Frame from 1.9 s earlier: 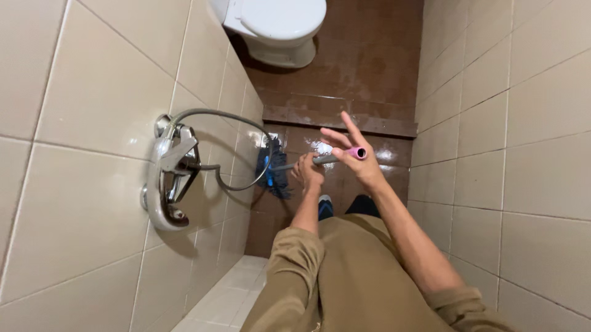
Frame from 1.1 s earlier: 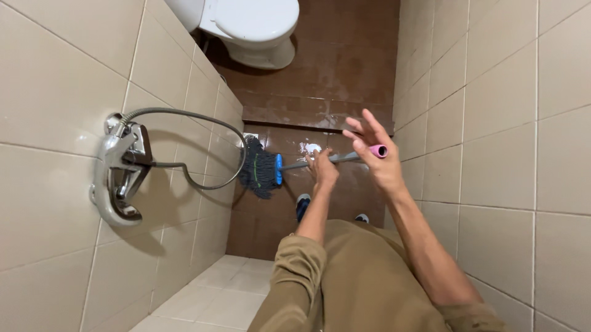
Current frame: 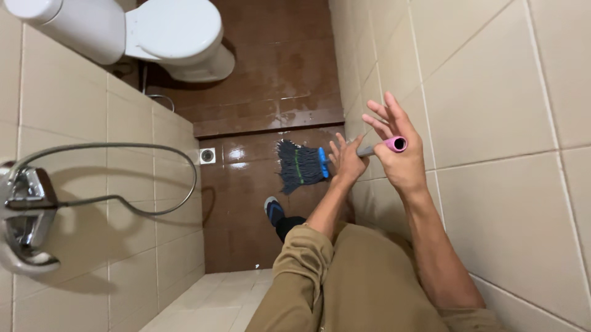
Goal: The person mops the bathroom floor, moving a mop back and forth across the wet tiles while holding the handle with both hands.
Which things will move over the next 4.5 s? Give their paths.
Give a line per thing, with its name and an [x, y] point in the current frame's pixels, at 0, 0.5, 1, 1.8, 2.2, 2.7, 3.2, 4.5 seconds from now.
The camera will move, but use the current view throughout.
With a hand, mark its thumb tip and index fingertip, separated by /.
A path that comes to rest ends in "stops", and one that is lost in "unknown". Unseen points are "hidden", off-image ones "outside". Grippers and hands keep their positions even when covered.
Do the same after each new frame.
string mop with grey handle and pink tip: [329, 161] [350, 158] [340, 163] [287, 172] [246, 179] [203, 193] [185, 199] [199, 203]
left hand: [366, 161]/[361, 134] [383, 160]/[374, 144] [371, 164]/[373, 152] [316, 169]/[320, 157] [281, 177]/[279, 163] [239, 180]/[236, 171] [228, 182]/[228, 176] [241, 189]/[236, 181]
right hand: [380, 147]/[388, 93] [384, 153]/[390, 111] [378, 151]/[387, 116] [327, 156]/[329, 123] [273, 159]/[273, 122] [212, 166]/[207, 134] [190, 172]/[186, 137] [207, 190]/[199, 160]

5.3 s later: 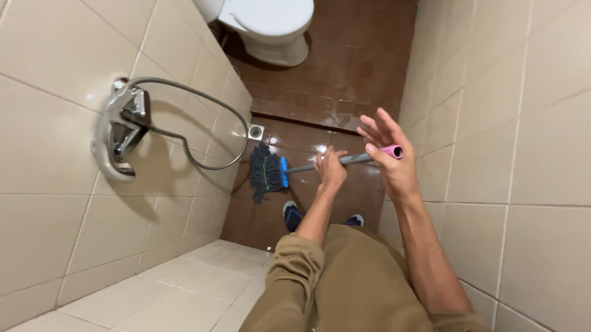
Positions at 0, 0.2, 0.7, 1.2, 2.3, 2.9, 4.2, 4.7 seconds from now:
string mop with grey handle and pink tip: [312, 167] [334, 167] [394, 182] [415, 186] [346, 164] [272, 154] [237, 157] [241, 161]
left hand: [341, 167]/[346, 152] [359, 169]/[368, 152] [421, 187]/[428, 178] [434, 202]/[441, 190] [372, 181]/[381, 171] [306, 160]/[310, 152] [270, 155]/[272, 150] [275, 160]/[277, 154]
right hand: [368, 147]/[380, 110] [393, 149]/[413, 106] [472, 166]/[502, 134] [484, 181]/[518, 157] [408, 164]/[427, 134] [314, 133]/[322, 105] [254, 128]/[261, 99] [259, 136]/[266, 104]

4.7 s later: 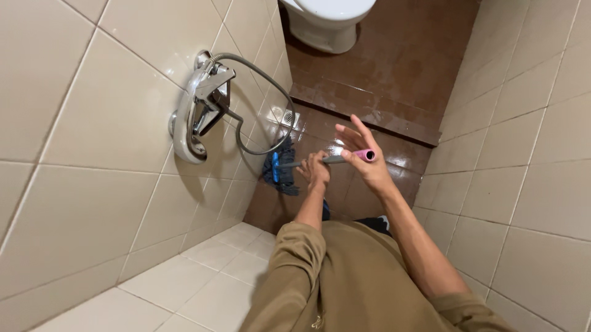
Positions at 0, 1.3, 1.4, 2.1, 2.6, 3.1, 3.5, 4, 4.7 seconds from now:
string mop with grey handle and pink tip: [299, 164] [407, 177] [421, 181] [503, 213] [500, 209] [464, 202] [409, 187] [346, 163] [299, 149]
left hand: [325, 163]/[328, 158] [427, 169]/[432, 161] [442, 175]/[446, 164] [514, 227]/[523, 200] [519, 224]/[520, 205] [472, 210]/[489, 198] [418, 192]/[428, 183] [364, 169]/[370, 161] [323, 155]/[324, 144]
right hand: [342, 152]/[353, 116] [507, 194]/[534, 139] [522, 196]/[556, 143] outside [572, 235]/outside [556, 231]/[587, 196] [498, 213]/[515, 173] [414, 164]/[430, 124] [336, 131]/[345, 93]

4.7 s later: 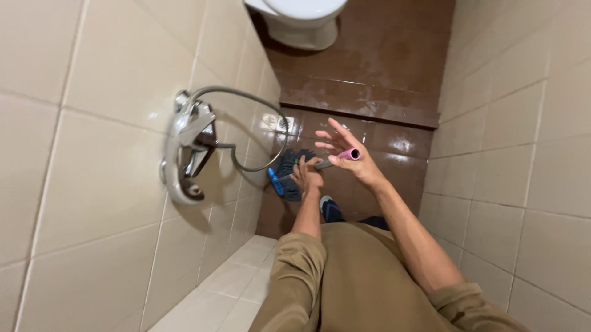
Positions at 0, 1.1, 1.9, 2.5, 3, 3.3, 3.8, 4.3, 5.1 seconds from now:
string mop with grey handle and pink tip: [295, 174] [294, 187] [346, 185] [398, 183] [447, 190] [483, 198] [538, 218] [532, 223] [515, 212]
left hand: [320, 171]/[319, 160] [318, 174]/[314, 167] [368, 167]/[366, 158] [416, 169]/[419, 161] [462, 186]/[464, 162] [492, 198]/[505, 168] [543, 221]/[557, 189] [537, 226]/[539, 192] [512, 229]/[531, 213]
right hand: [329, 160]/[331, 119] [325, 177]/[319, 136] [418, 163]/[416, 129] [502, 172]/[507, 135] outside outside outside outside outside

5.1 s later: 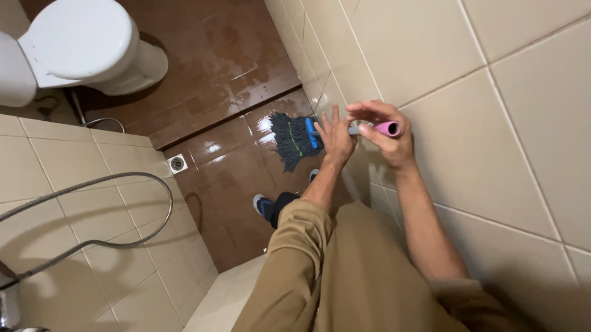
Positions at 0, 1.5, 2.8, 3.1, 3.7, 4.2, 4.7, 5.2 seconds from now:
string mop with grey handle and pink tip: [319, 133] [175, 191] [137, 222] [140, 217] [147, 211] [173, 196] [231, 148] [299, 119]
left hand: [351, 137]/[353, 116] [218, 177]/[215, 158] [181, 191]/[173, 180] [185, 188]/[176, 178] [192, 188]/[184, 177] [220, 179]/[211, 164] [270, 133]/[262, 128] [331, 123]/[320, 111]
right hand: [363, 130]/[365, 105] [187, 163]/[179, 146] [93, 211]/[77, 172] [98, 209]/[86, 168] [121, 204]/[113, 162] [168, 186]/[156, 148] [248, 153]/[234, 136] [315, 135]/[308, 115]

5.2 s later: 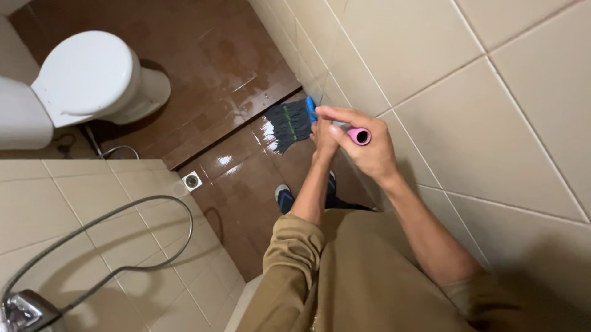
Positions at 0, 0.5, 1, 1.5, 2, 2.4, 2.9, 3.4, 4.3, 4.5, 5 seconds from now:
string mop with grey handle and pink tip: [314, 116] [329, 113] [310, 95] [299, 91] [307, 102] [318, 101] [319, 110] [304, 108] [266, 86] [272, 86] [309, 109]
left hand: [346, 117]/[333, 107] [353, 121]/[349, 117] [332, 117]/[326, 100] [318, 117]/[315, 99] [326, 127]/[323, 102] [327, 128]/[327, 106] [328, 133]/[332, 122] [317, 127]/[324, 125] [286, 103]/[295, 98] [300, 103]/[303, 95] [339, 121]/[338, 108]
right hand: [333, 130]/[324, 110] [349, 117]/[346, 100] [326, 108]/[330, 87] [315, 114]/[327, 95] [317, 128]/[323, 109] [314, 124]/[317, 105] [336, 130]/[347, 120] [345, 131]/[359, 126] [292, 124]/[298, 113] [300, 120]/[305, 108] [335, 111]/[333, 99]

